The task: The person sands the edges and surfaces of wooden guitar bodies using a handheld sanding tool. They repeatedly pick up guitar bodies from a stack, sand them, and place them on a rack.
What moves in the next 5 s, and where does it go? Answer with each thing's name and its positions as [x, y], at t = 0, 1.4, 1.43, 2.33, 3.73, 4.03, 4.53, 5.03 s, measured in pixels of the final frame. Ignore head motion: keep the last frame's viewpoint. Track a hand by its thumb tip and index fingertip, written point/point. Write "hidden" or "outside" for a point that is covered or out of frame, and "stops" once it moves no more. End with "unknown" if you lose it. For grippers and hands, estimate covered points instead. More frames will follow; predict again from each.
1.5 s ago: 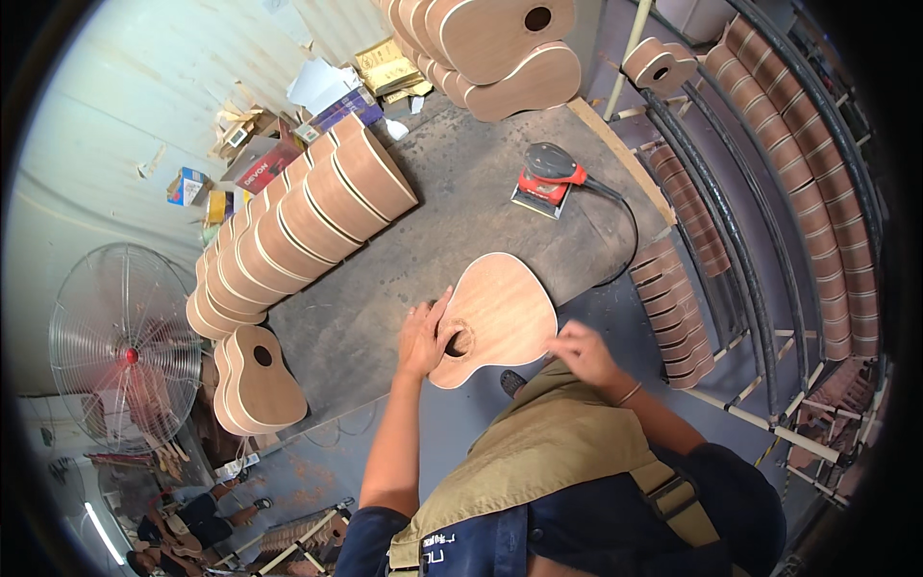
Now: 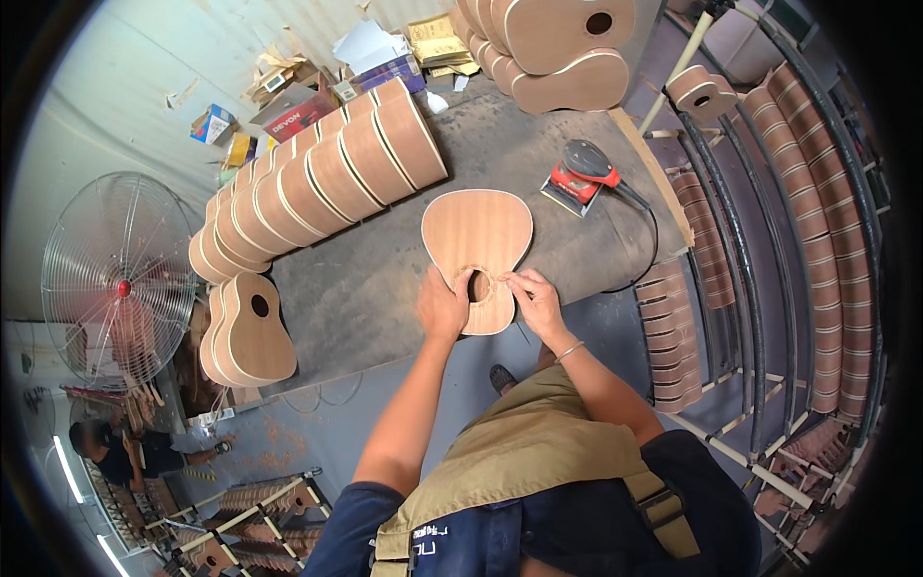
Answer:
wooden guitar body: [477, 252] [504, 239] [508, 240] [509, 163] [695, 101] [687, 81] stops
thin metal scraper blade: [499, 278] [546, 331] [554, 329] [571, 343] [676, 311] [640, 309] [561, 304] [505, 351]
left hand: [467, 272]/[442, 274] [490, 294]/[449, 288] [493, 294]/[451, 286] [541, 214]/[499, 167] [701, 111]/[696, 79] [626, 123]/[623, 100] [299, 326]/[249, 354] [290, 350]/[241, 343]
right hand: [510, 283]/[502, 276] [547, 337]/[549, 330] [552, 335]/[554, 327] [573, 349]/[574, 343] [672, 314]/[675, 309] [651, 293]/[651, 288] [569, 307]/[565, 303] [516, 354]/[511, 349]

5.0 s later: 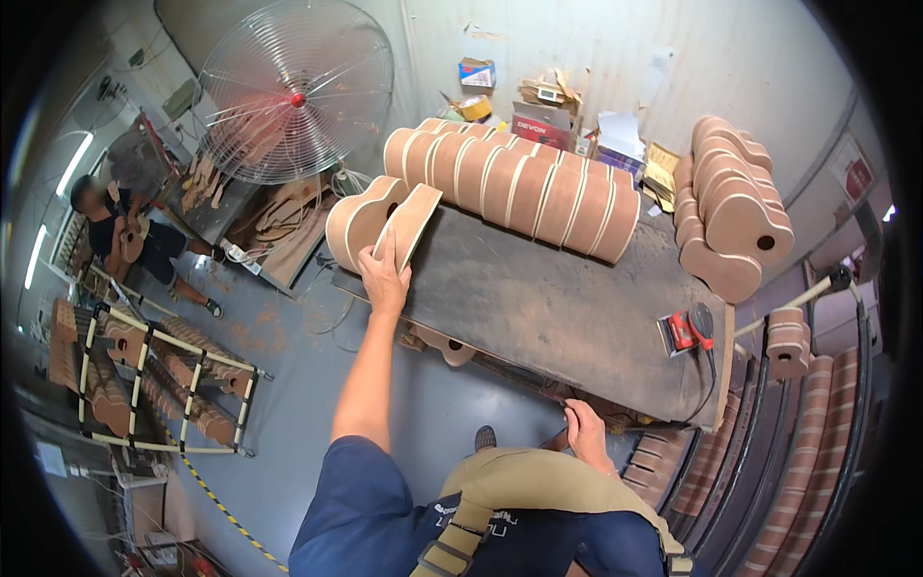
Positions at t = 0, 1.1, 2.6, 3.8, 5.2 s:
wooden guitar body: [405, 231] [573, 389] [576, 384] [574, 376] [588, 378]
thin metal scraper blade: [562, 405] [607, 365] [587, 332] [605, 333] [626, 366]
left hand: [407, 272]/[386, 229] [606, 357]/[587, 346] [570, 330]/[574, 330] [590, 329]/[591, 330] [572, 414]/[595, 352]
right hand: [568, 413]/[568, 406] [612, 367]/[612, 363] [600, 341]/[593, 336] [618, 341]/[612, 336] [636, 391]/[632, 381]

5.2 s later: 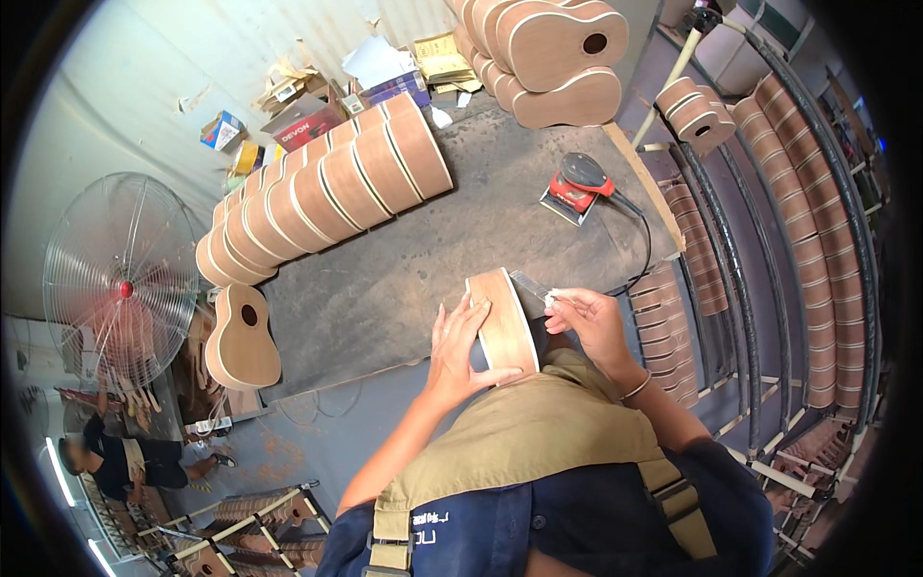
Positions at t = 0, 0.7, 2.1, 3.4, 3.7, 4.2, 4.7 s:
wooden guitar body: [503, 325] [499, 303] [495, 296] [497, 297] [493, 299] [493, 291] [496, 290]
thin metal scraper blade: [531, 287] [466, 255] [496, 352] [498, 272] [494, 281] [517, 350] [511, 313]
left hand: [513, 370]/[486, 303] [453, 281]/[448, 272] [480, 353]/[486, 349] [481, 289]/[481, 286] [477, 290]/[481, 283] [497, 353]/[498, 348] [491, 340]/[504, 316]
right hand: [559, 304]/[549, 295] [490, 249]/[488, 244] [522, 342]/[512, 337] [534, 270]/[512, 265] [530, 279]/[505, 272] [544, 344]/[523, 335] [546, 321]/[526, 306]

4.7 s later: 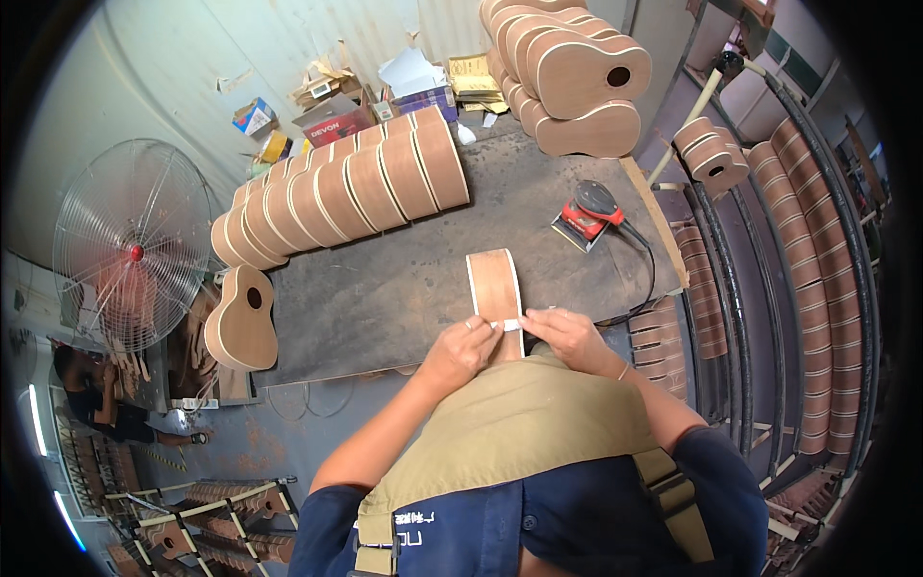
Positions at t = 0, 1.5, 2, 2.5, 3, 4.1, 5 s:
wooden guitar body: [496, 300] [501, 328] [496, 310] [495, 308] [499, 307] [499, 302] [500, 324]
thin metal scraper blade: [509, 325] [536, 287] [470, 270] [475, 285] [496, 372] [499, 273] [581, 301]
left hand: [486, 349]/[502, 326] [514, 370]/[476, 323] [451, 282]/[449, 269] [453, 296]/[459, 287] [473, 377]/[482, 372] [476, 290]/[486, 279] [461, 293]/[474, 272]
right hand: [542, 337]/[524, 319] [534, 307]/[534, 304] [489, 269]/[489, 267] [503, 287]/[493, 281] [521, 375]/[512, 369] [533, 280]/[516, 269] [595, 316]/[592, 311]

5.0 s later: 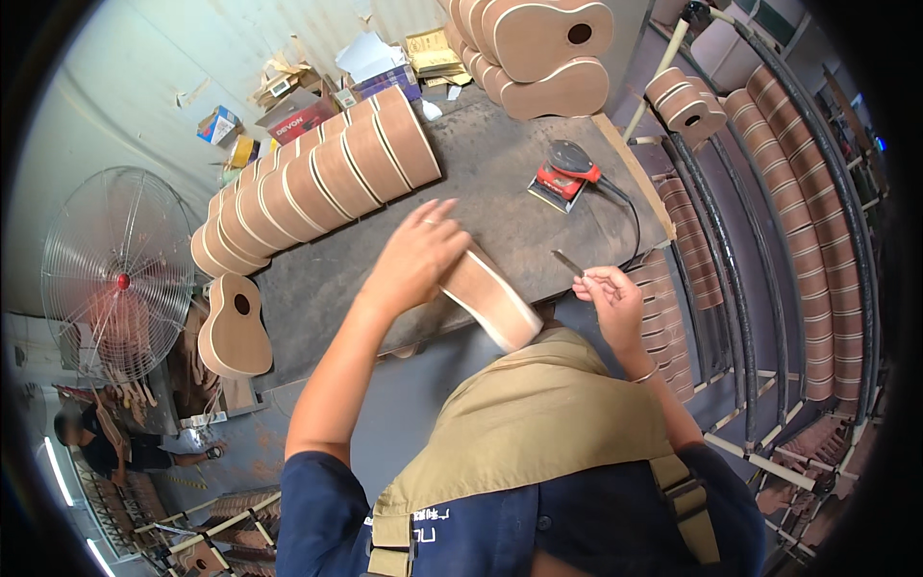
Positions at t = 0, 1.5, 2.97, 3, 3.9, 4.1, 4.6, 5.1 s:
wooden guitar body: [487, 296] [490, 324] stops
thin metal scraper blade: [568, 264] [462, 276] [482, 298] [482, 280] [479, 260] [481, 265] [483, 282] [480, 258]
left hand: [444, 269]/[455, 247] [446, 284]/[445, 284] [459, 312]/[461, 309] [460, 296]/[463, 293] [459, 272]/[464, 271] [461, 278]/[464, 275] [462, 297]/[466, 291] [467, 278]/[464, 272]
right hand: [584, 279]/[581, 274] [480, 274]/[481, 273] [506, 297]/[503, 294] [504, 283]/[501, 280] [501, 260]/[483, 255] [504, 269]/[487, 265] [514, 288]/[491, 276] [511, 262]/[490, 253]

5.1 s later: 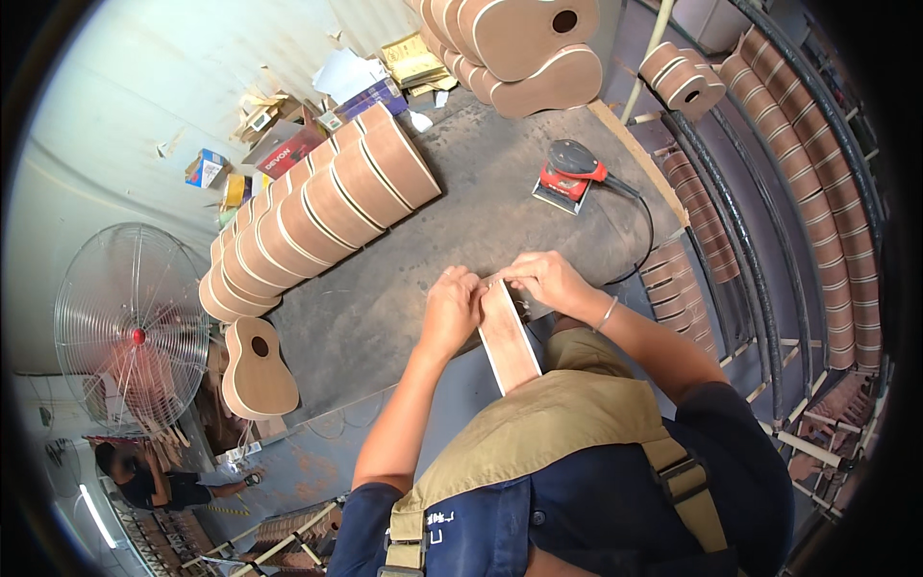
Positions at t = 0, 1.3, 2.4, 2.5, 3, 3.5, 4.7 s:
wooden guitar body: [506, 339] [489, 331] [490, 343] [488, 344] stops
thin metal scraper blade: [490, 280] [509, 287] [455, 313] [449, 306] [452, 310] [461, 344] [463, 299]
left hand: [479, 302]/[476, 298] [472, 346]/[464, 320] [440, 320]/[437, 320] [435, 315]/[434, 315] [434, 316]/[436, 312] [445, 357]/[451, 348] [447, 315]/[451, 310]
right hand: [522, 280]/[500, 274] [515, 304]/[519, 299] [468, 303]/[467, 300] [465, 299]/[464, 297] [461, 303]/[461, 300] [489, 347]/[476, 341] [490, 300]/[470, 296]

